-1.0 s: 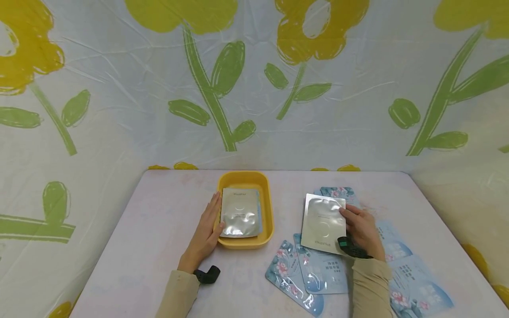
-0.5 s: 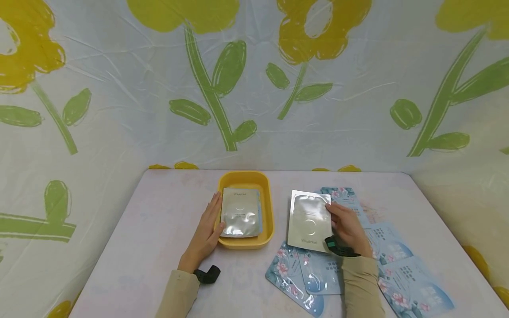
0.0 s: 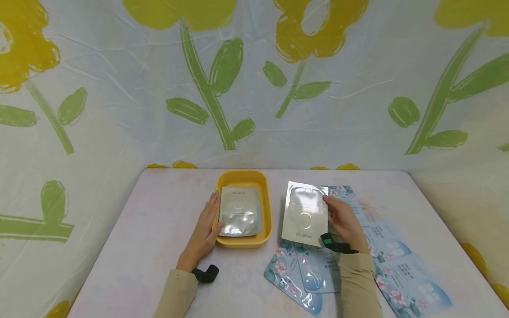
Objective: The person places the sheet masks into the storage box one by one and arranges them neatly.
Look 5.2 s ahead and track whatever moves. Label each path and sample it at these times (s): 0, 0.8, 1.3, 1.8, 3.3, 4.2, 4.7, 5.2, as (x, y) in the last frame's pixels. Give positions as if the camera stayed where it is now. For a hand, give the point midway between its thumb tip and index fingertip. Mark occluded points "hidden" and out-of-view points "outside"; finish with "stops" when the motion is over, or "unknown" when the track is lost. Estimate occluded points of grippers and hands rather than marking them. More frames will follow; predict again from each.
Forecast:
silver sheet mask packet: (305, 215) (283, 204) (250, 201) (235, 211) stops
right hand: (332, 198) (306, 179) (274, 175) (259, 184) (278, 179) (357, 191) (360, 206) (366, 207)

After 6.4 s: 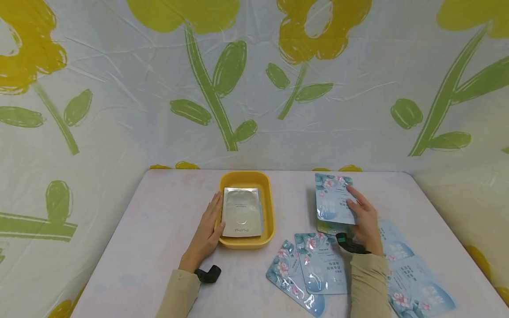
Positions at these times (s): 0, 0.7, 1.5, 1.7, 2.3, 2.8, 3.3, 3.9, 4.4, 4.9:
blue sheet mask packet with pink flowers: (336, 199) (312, 190) (270, 190) (263, 194) (247, 205) (241, 210) stops
right hand: (356, 191) (335, 193) (293, 191) (284, 193) (264, 202) (257, 209) (250, 213) (237, 221) (237, 220) (255, 198)

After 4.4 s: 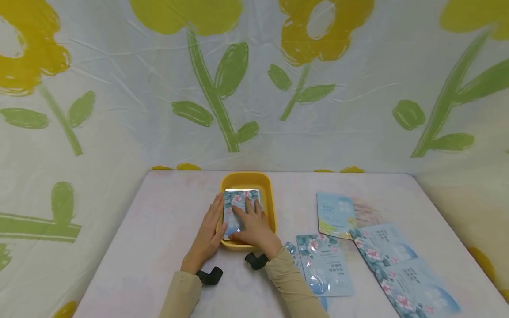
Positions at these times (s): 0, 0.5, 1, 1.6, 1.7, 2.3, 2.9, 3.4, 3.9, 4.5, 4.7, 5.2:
blue sheet mask packet with yellow flowers: (337, 216) (337, 216) (337, 216) (337, 216) (337, 216) (338, 215) (339, 216) (339, 217) (334, 214) (324, 209) (321, 207) (317, 202)
right hand: (239, 221) (257, 200) (302, 190) (347, 200) (346, 203) (343, 207) (343, 213) (347, 216) (347, 213) (344, 203) (342, 202) (337, 198)

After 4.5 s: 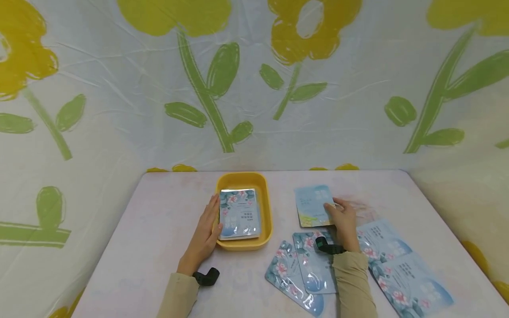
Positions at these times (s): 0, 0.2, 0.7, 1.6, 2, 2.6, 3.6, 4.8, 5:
blue sheet mask packet with yellow flowers: (315, 206) (312, 204) (308, 199) (287, 196) (267, 196) (250, 205) (239, 207) (237, 214) (237, 212)
right hand: (339, 201) (337, 199) (332, 196) (312, 196) (290, 196) (268, 205) (257, 206) (246, 222) (246, 221)

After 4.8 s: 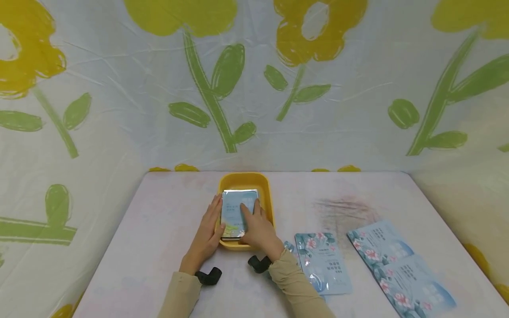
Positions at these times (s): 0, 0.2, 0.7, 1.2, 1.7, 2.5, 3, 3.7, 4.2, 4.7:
right hand: (248, 222) (249, 221) (246, 211) (278, 197) (315, 201) (316, 230) (315, 235) (318, 237) (323, 239) (327, 241)

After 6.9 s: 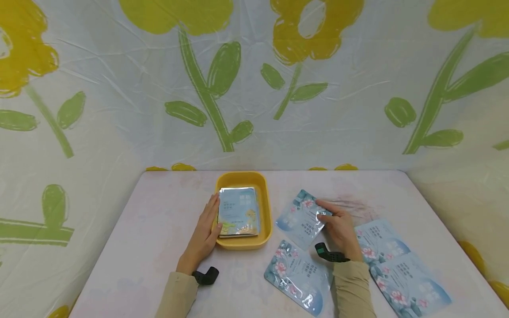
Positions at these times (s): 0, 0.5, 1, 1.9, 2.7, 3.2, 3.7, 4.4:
blue sheet mask packet with pink flowers: (303, 218) (299, 216) (301, 214) (282, 199) (241, 208) (238, 211) (237, 211) hidden
right hand: (325, 208) (321, 209) (327, 205) (307, 186) (255, 189) (254, 196) (245, 220) unknown

